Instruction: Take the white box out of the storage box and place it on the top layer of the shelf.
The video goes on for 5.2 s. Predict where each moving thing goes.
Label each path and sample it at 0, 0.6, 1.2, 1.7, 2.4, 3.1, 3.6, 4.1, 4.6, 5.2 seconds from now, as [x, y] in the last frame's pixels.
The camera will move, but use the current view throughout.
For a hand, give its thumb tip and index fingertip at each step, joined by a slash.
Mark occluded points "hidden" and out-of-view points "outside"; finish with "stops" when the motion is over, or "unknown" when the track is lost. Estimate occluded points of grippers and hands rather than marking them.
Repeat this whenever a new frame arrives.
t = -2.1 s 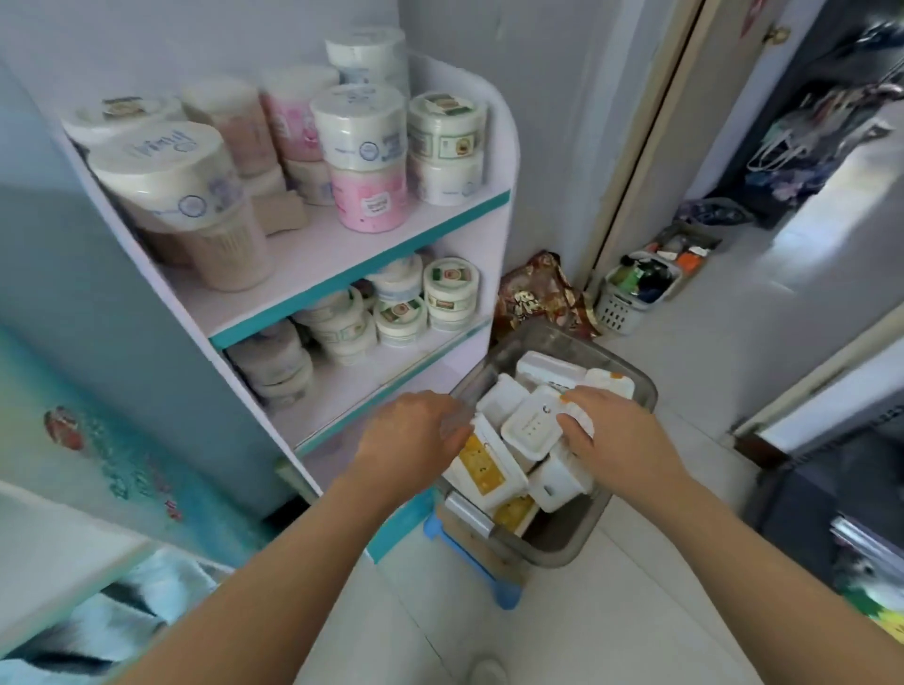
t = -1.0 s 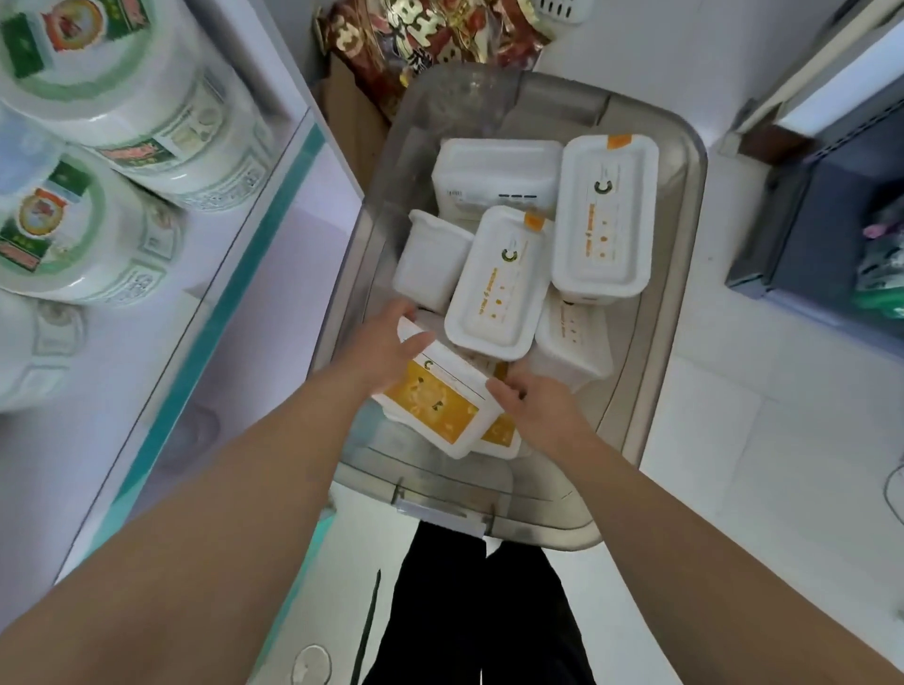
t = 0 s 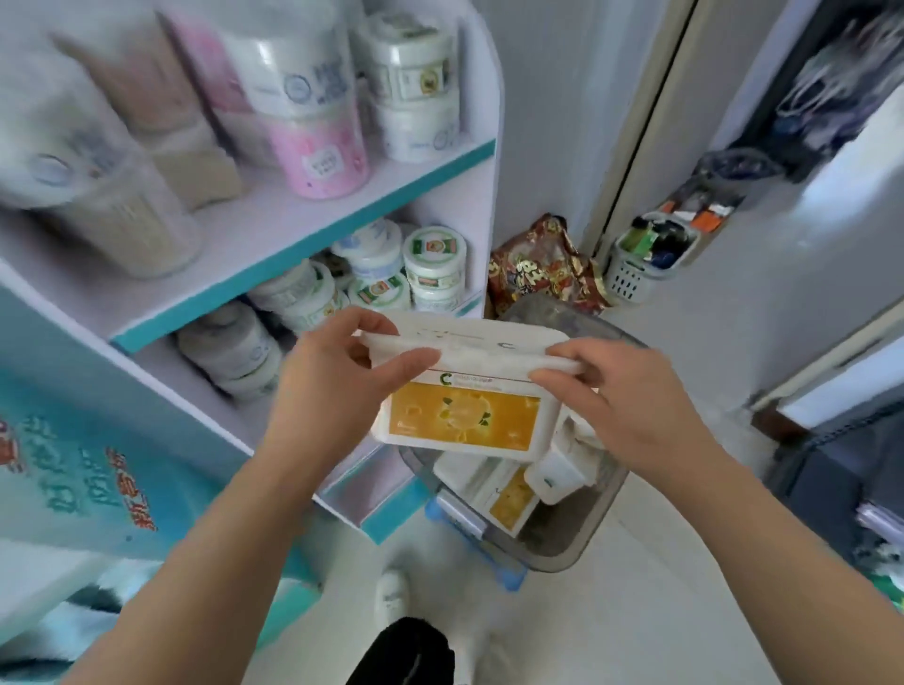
white lidded box with yellow label: [537, 411] [537, 411] [537, 411] [537, 411] [537, 411] [537, 411] [537, 411] [537, 412] [519, 427] [493, 436]

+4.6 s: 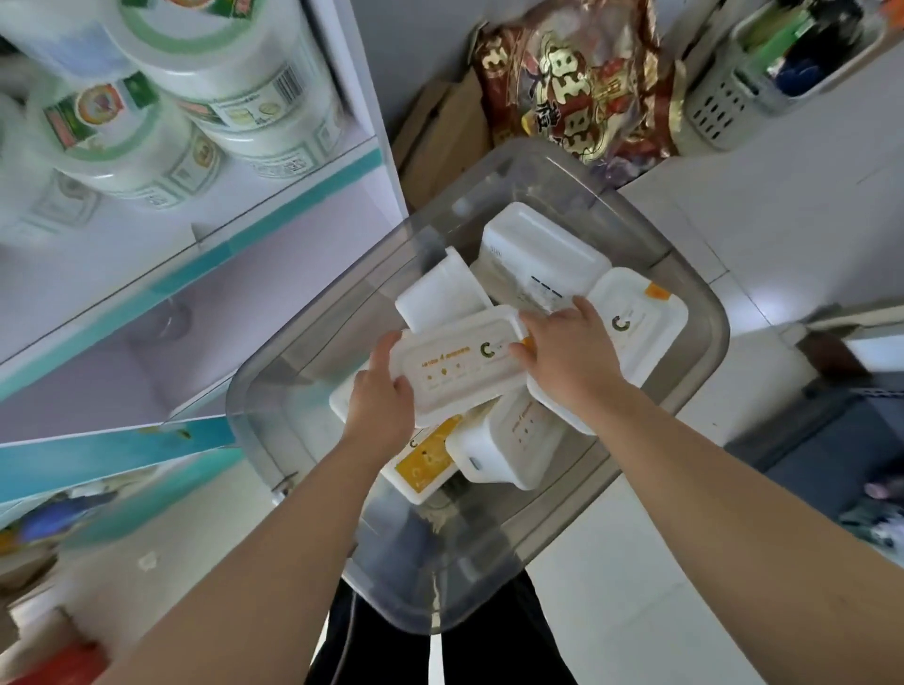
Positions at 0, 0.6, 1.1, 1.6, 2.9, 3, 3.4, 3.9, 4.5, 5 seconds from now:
white lidded box with yellow label: [459, 364] [397, 398] outside hidden hidden hidden hidden hidden hidden hidden
left hand: [402, 373]/[405, 329] [331, 419]/[320, 385] outside unknown
right hand: [514, 340]/[527, 322] [450, 367]/[469, 327] unknown

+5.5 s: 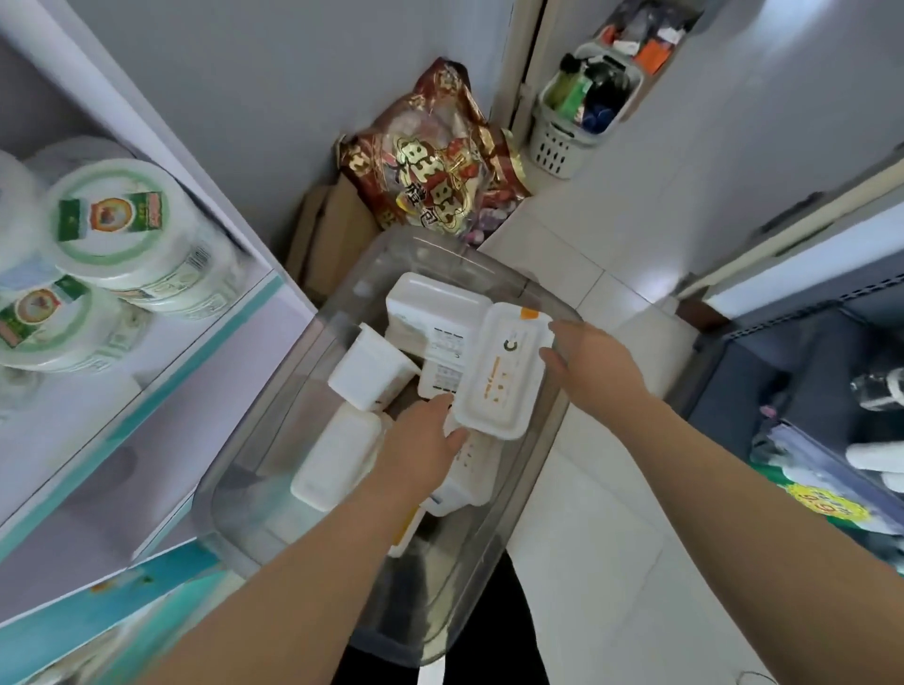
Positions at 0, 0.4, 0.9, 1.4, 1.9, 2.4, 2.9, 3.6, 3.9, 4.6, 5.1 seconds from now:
white lidded box with yellow label: [501, 370] [503, 369] [483, 390] [374, 425] outside hidden hidden hidden hidden hidden hidden
left hand: [470, 426]/[465, 407] [491, 418]/[459, 381] [450, 429]/[447, 390] [299, 554]/[261, 511] unknown
right hand: [547, 346]/[554, 338] [531, 341]/[537, 313] [523, 357]/[521, 350] [431, 379]/[431, 361] unknown

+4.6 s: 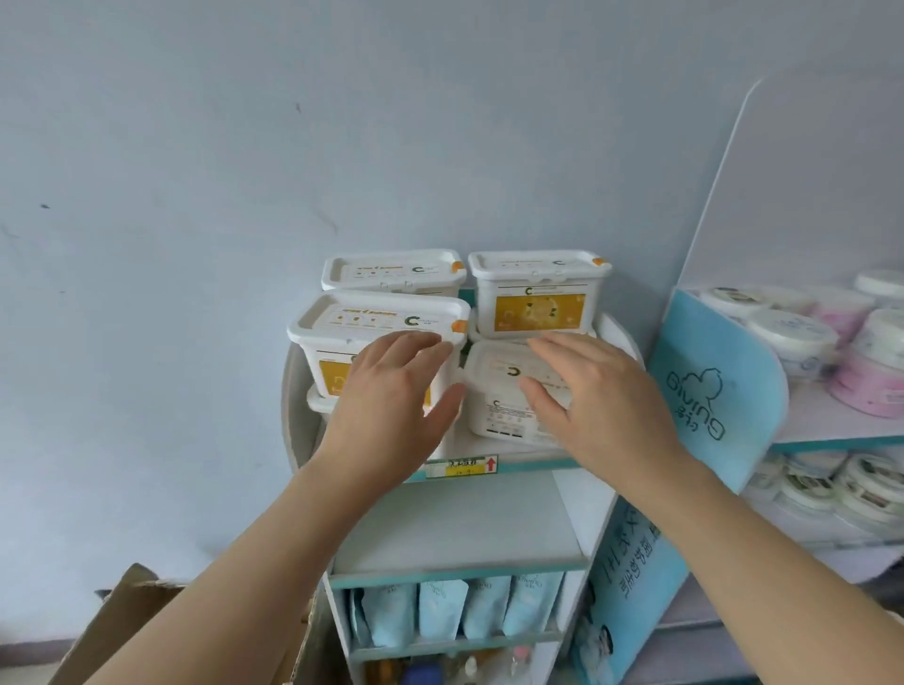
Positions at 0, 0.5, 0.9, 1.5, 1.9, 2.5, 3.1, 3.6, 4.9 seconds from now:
white lidded box with yellow label: outside outside outside outside outside outside outside outside [581, 328]
left hand: [458, 383]/[446, 353] [798, 527]/[769, 494] outside outside outside outside outside outside [538, 312]/[503, 295]
right hand: [527, 378]/[534, 352] [883, 554]/[882, 526] outside outside outside outside outside outside [616, 313]/[615, 300]

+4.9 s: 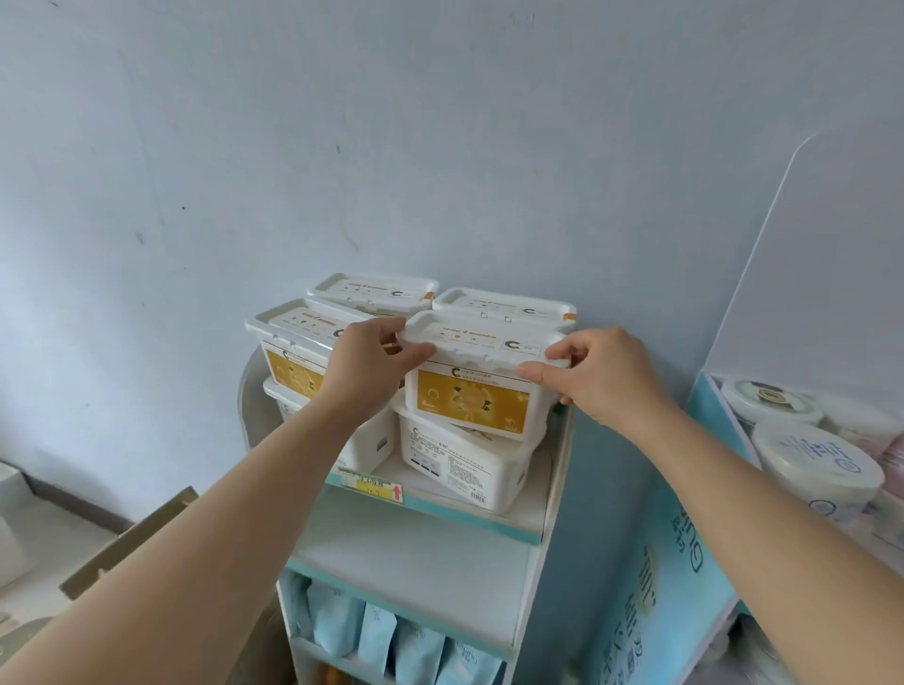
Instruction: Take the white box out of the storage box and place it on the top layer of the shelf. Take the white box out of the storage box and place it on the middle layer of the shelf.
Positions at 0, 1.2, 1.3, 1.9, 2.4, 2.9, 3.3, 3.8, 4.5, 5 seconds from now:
white lidded box with yellow label: [480, 374] [451, 382] [451, 382] hidden hidden hidden hidden hidden hidden hidden
left hand: [432, 347]/[418, 325] [451, 429]/[451, 387] [485, 469]/[487, 428] outside outside outside outside outside outside outside
right hand: [516, 368]/[543, 358] [541, 451]/[582, 410] [581, 502]/[623, 455] outside outside outside outside outside outside outside

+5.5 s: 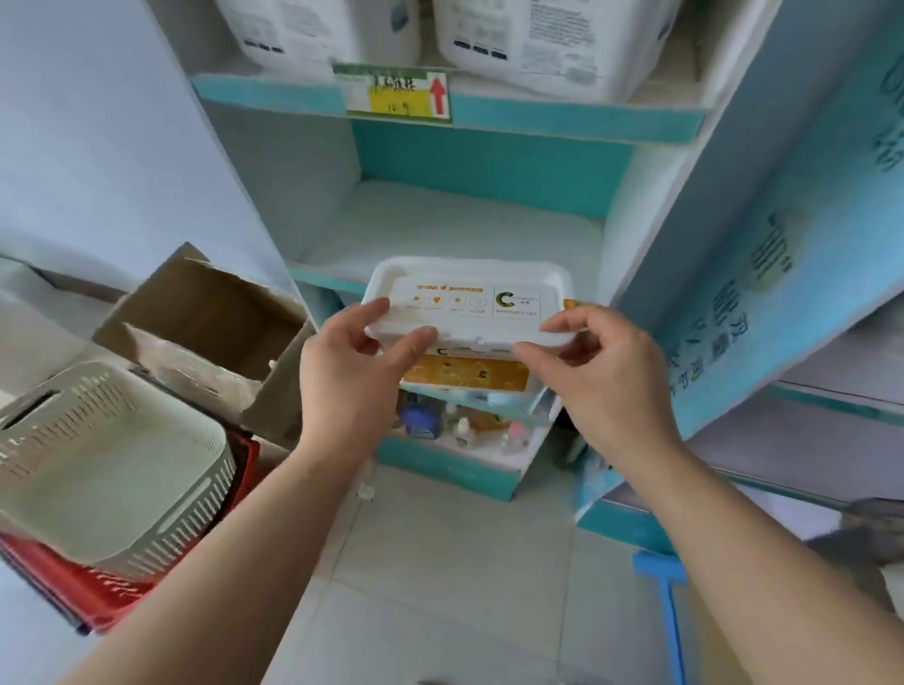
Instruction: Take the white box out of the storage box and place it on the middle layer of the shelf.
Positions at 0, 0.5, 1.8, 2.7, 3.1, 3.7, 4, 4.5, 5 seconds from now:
white lidded box with yellow label: [469, 322] [415, 217] [439, 209] hidden hidden hidden hidden hidden hidden
left hand: [432, 327]/[387, 298] [396, 204]/[362, 187] [538, 393]/[532, 359] outside outside outside outside outside outside
right hand: [514, 348]/[541, 333] [447, 223]/[471, 206] [602, 405]/[624, 369] outside outside outside outside outside outside

